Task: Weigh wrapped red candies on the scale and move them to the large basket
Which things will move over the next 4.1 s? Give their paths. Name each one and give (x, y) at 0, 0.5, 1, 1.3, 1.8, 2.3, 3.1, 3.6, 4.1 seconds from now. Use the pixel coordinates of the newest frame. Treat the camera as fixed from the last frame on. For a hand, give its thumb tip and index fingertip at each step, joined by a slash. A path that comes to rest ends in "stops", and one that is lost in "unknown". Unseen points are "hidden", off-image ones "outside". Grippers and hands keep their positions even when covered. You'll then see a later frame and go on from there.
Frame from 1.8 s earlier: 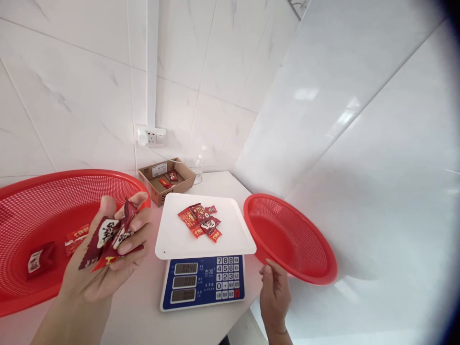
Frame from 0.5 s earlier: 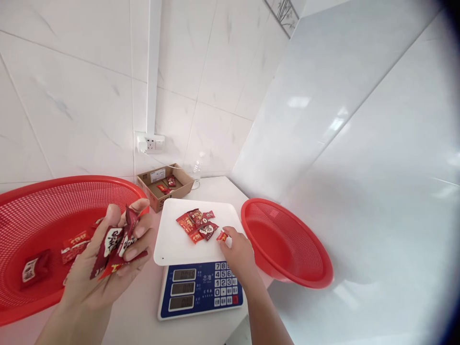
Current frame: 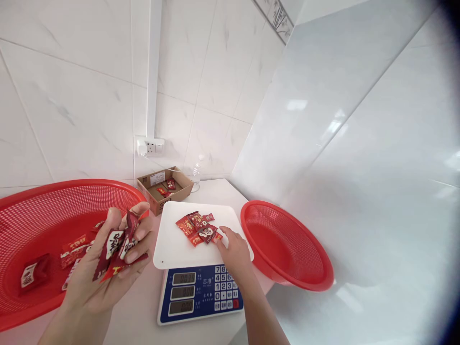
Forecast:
bunch of dark red candy packets: (119, 249) (147, 273) (198, 306) (199, 299) (207, 259) (203, 272) (212, 259) (211, 270) (216, 277)
left hand: (126, 213)/(135, 217) (165, 249)/(165, 224) (197, 316)/(218, 260) (202, 311)/(219, 254) (192, 228)/(194, 224) (199, 232)/(196, 229) (210, 256)/(208, 237) (208, 253)/(206, 234) (199, 250)/(204, 230)
right hand: (218, 238)/(219, 228) (203, 288)/(196, 278) (206, 319)/(200, 311) (206, 293)/(205, 306) (240, 258)/(234, 255) (214, 272)/(206, 259) (225, 254)/(225, 258) (226, 262)/(222, 268) (224, 263)/(226, 266)

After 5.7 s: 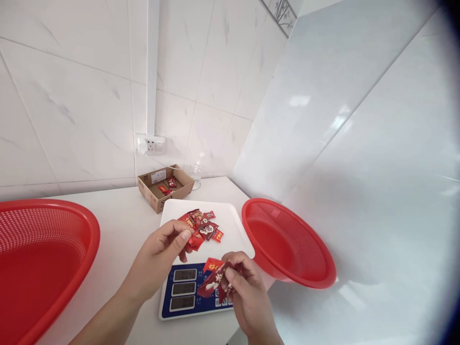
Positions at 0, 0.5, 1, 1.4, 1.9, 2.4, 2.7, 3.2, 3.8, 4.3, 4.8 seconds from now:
small red candy with yellow print: (218, 236) (218, 236) (218, 236) (218, 236) (218, 236) (218, 236) (219, 234) (256, 253) (269, 277) (266, 262) (265, 264)
bunch of dark red candy packets: (217, 279) (273, 242) (274, 250) stops
small bright red candy: (194, 241) (176, 232) (193, 241) (222, 280) hidden hidden hidden hidden hidden hidden hidden
left hand: (190, 227)/(190, 239) (170, 217)/(171, 223) (191, 241)/(192, 238) (218, 281)/(224, 286) (197, 246)/(199, 237) (184, 238)/(185, 234) (182, 236)/(183, 233) (176, 234)/(180, 229) (187, 235)/(188, 231) (181, 255)/(180, 246) (204, 261)/(201, 240)
right hand: (227, 268)/(228, 268) (272, 234)/(273, 229) (278, 232)/(277, 220) (223, 288)/(215, 277) (287, 241)/(285, 234) (220, 240)/(218, 230) (220, 239)/(216, 226) (257, 253)/(262, 245) (265, 274)/(265, 266) (259, 263)/(257, 260) (257, 265)/(251, 265)

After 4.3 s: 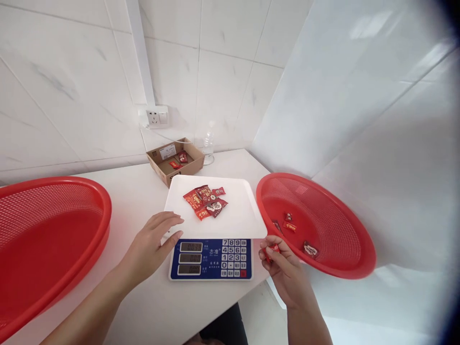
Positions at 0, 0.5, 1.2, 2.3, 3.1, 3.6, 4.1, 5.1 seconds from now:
small red candy with yellow print: (272, 251) (271, 253) (273, 258) (237, 262) (258, 220) (250, 230) (278, 261) (271, 264)
red packet with gold lettering: (193, 199) (193, 199) (195, 202) (217, 237) (241, 211) (231, 212) stops
left hand: (180, 232)/(182, 223) (207, 238)/(207, 217) (199, 204)/(200, 190) (214, 234)/(214, 220) (200, 230)/(206, 222) (217, 211)/(217, 194) (209, 226)/(209, 201) (230, 216)/(227, 198)
right hand: (268, 246)/(267, 241) (264, 248)/(259, 246) (266, 250)/(259, 246) (231, 234)/(229, 244) (249, 212)/(247, 210) (240, 221)/(235, 214) (267, 247)/(263, 242) (262, 249)/(259, 246)

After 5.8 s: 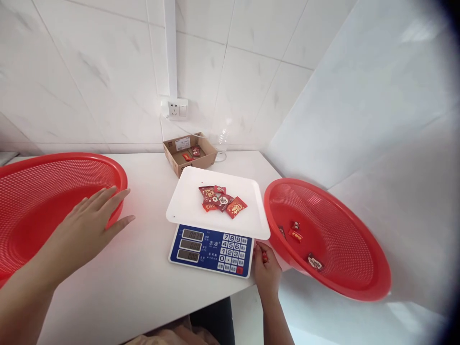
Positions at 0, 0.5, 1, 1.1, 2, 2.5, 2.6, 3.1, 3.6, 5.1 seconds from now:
small red candy with yellow print: (264, 256) (264, 257) (266, 260) (270, 261) hidden hidden hidden (280, 266) (265, 256) (262, 257)
maroon packet with gold lettering: (208, 194) (208, 194) (208, 194) (208, 194) (208, 195) (190, 197) (177, 209) (110, 191) (137, 192) (137, 192)
right hand: (258, 246)/(255, 244) (257, 247)/(255, 245) (260, 251)/(259, 247) (266, 259)/(266, 252) (206, 203)/(212, 191) (193, 212)/(191, 202) (183, 225)/(180, 213) (271, 250)/(269, 247) (259, 246)/(258, 243) (257, 247)/(254, 244)

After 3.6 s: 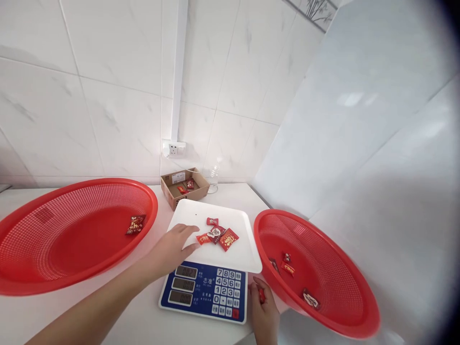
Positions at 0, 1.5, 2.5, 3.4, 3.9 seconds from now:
small red candy with yellow print: (261, 294) (258, 295) (257, 294) (256, 296) (266, 308)
red packet with gold lettering: (228, 239) (228, 239) (228, 239) (164, 211) hidden
maroon packet with white label: (215, 233) (211, 231) (111, 229) stops
left hand: (195, 240)/(198, 229) (202, 236)/(213, 232) (219, 229)/(220, 223) (165, 217)/(168, 206) unknown
right hand: (254, 282)/(253, 279) (252, 283)/(249, 280) (250, 284)/(248, 280) (251, 285)/(249, 281) (261, 300)/(258, 291)

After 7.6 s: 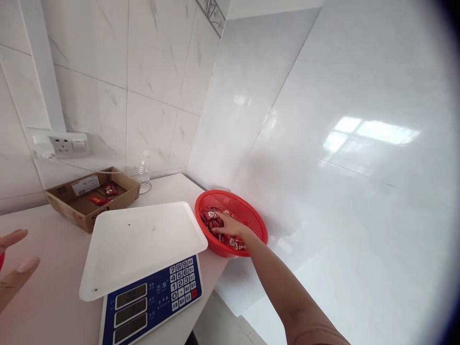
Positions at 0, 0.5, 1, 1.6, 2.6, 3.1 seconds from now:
red packet with white print: hidden (226, 219) (203, 210) (135, 242) stops
small red packet with white lettering: hidden hidden hidden (177, 225) (169, 238) (169, 238)
right hand: (214, 231)/(216, 211) (231, 216)/(227, 214) (211, 208)/(208, 208) (173, 222)/(167, 216) (200, 213)/(198, 202) (236, 230)/(238, 224)

